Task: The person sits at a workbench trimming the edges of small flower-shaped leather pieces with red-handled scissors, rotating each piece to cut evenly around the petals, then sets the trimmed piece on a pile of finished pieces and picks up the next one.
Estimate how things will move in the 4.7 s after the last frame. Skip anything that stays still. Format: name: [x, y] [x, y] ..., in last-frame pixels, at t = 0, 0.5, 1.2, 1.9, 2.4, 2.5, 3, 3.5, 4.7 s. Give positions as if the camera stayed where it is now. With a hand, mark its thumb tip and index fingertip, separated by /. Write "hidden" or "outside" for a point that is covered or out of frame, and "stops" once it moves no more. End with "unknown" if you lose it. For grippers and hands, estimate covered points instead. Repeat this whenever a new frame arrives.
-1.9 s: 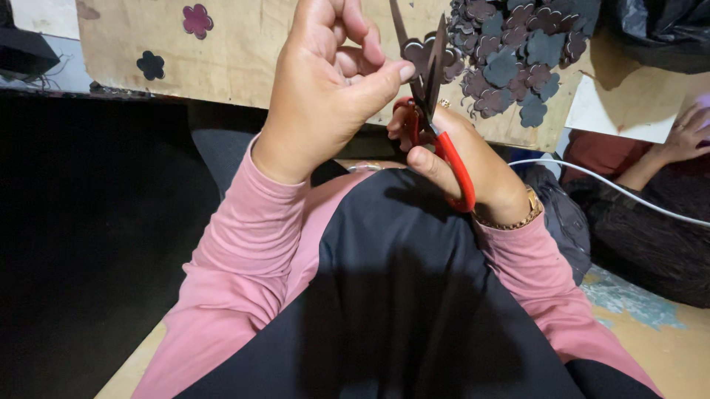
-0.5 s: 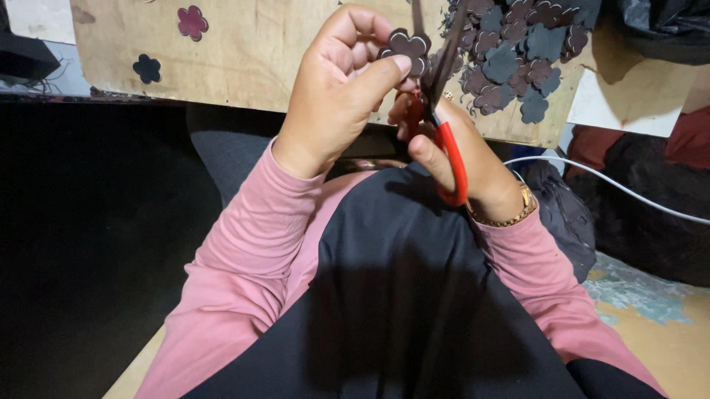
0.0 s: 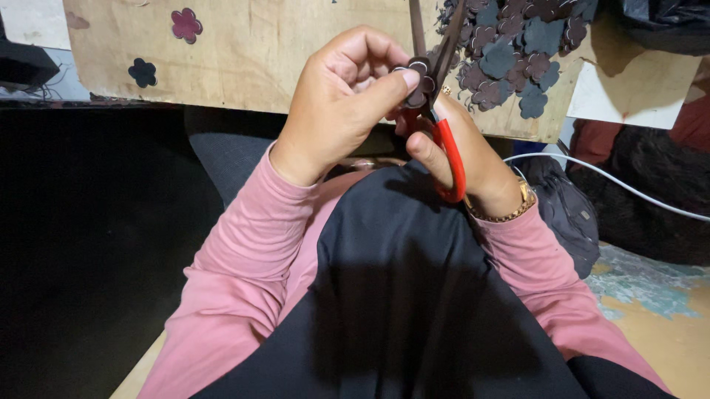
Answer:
dark brown leather flower piece: [415, 82] [416, 75] [419, 76] [413, 75] [412, 74] [412, 74] [405, 72] [396, 71] [411, 74]
left hand: [408, 77]/[403, 64] [409, 69]/[398, 66] [411, 66]/[401, 62] [407, 68]/[397, 63] [406, 66]/[396, 61] [406, 66]/[397, 59] [405, 66]/[398, 56] [398, 62]/[393, 51] [404, 65]/[396, 57]
right hand: [412, 145]/[395, 105] [412, 144]/[392, 105] [426, 136]/[396, 116] [419, 141]/[397, 119] [417, 133]/[399, 124] [417, 132]/[400, 126] [417, 133]/[401, 130] [421, 132]/[398, 123] [412, 146]/[392, 108]

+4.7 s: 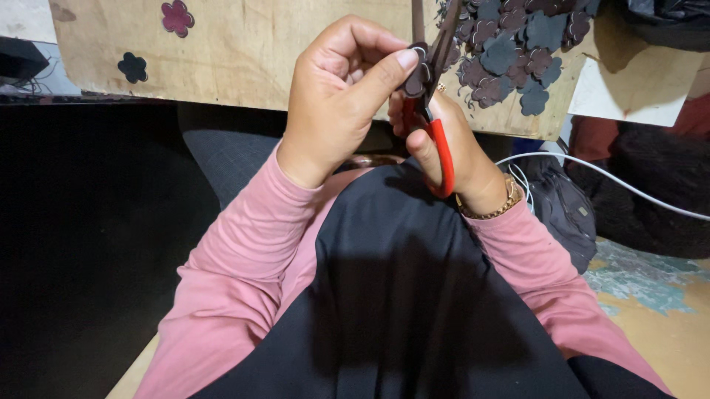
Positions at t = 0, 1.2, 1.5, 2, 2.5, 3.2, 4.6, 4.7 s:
dark brown leather flower piece: [414, 69] [411, 61] [410, 64] [396, 62] [394, 61] [383, 58] [383, 50] [382, 51]
left hand: [407, 60]/[399, 52] [403, 53]/[395, 47] [404, 52]/[396, 45] [397, 51]/[391, 43] [399, 55]/[390, 33] [395, 52]/[379, 28] [392, 59]/[373, 23] [391, 58]/[373, 30]
right hand: [415, 142]/[393, 103] [413, 124]/[398, 120] [413, 126]/[399, 123] [412, 128]/[398, 120] [414, 136]/[397, 121] [405, 129]/[401, 126] stops

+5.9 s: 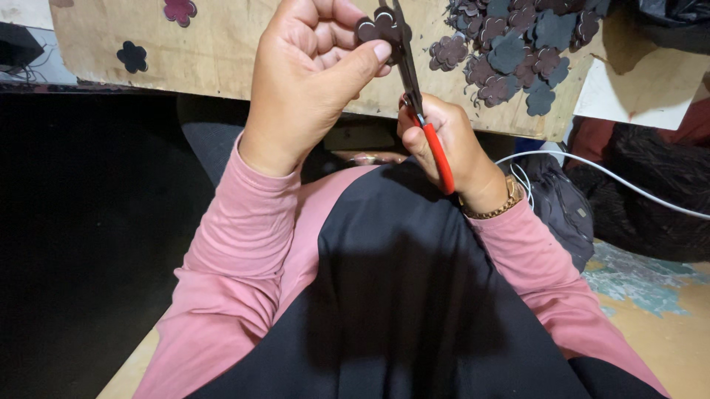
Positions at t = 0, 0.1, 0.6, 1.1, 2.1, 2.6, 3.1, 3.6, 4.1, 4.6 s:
red-handled scissors: [417, 107] [417, 107] [415, 107] [444, 88] [439, 102] [428, 105] [432, 104] [431, 100] [427, 102] [423, 104]
dark brown leather flower piece: [384, 33] [384, 33] [384, 29] [392, 28] [420, 63] [414, 74] [423, 71] [422, 66] [403, 59] [392, 52]
left hand: [378, 47]/[360, 17] [378, 47]/[359, 17] [374, 44]/[352, 7] [366, 36]/[355, 2] [410, 59]/[408, 42] [409, 67]/[397, 56] [418, 64]/[404, 56] [417, 62]/[404, 54] [407, 54]/[391, 40] [402, 54]/[391, 19]
right hand: [406, 136]/[404, 128] [407, 136]/[402, 126] [404, 137]/[403, 131] [441, 117]/[411, 114] [412, 133]/[408, 110] [409, 144]/[395, 111] [420, 137]/[403, 110] [423, 122]/[403, 112] [424, 132]/[394, 107] [417, 133]/[390, 103]

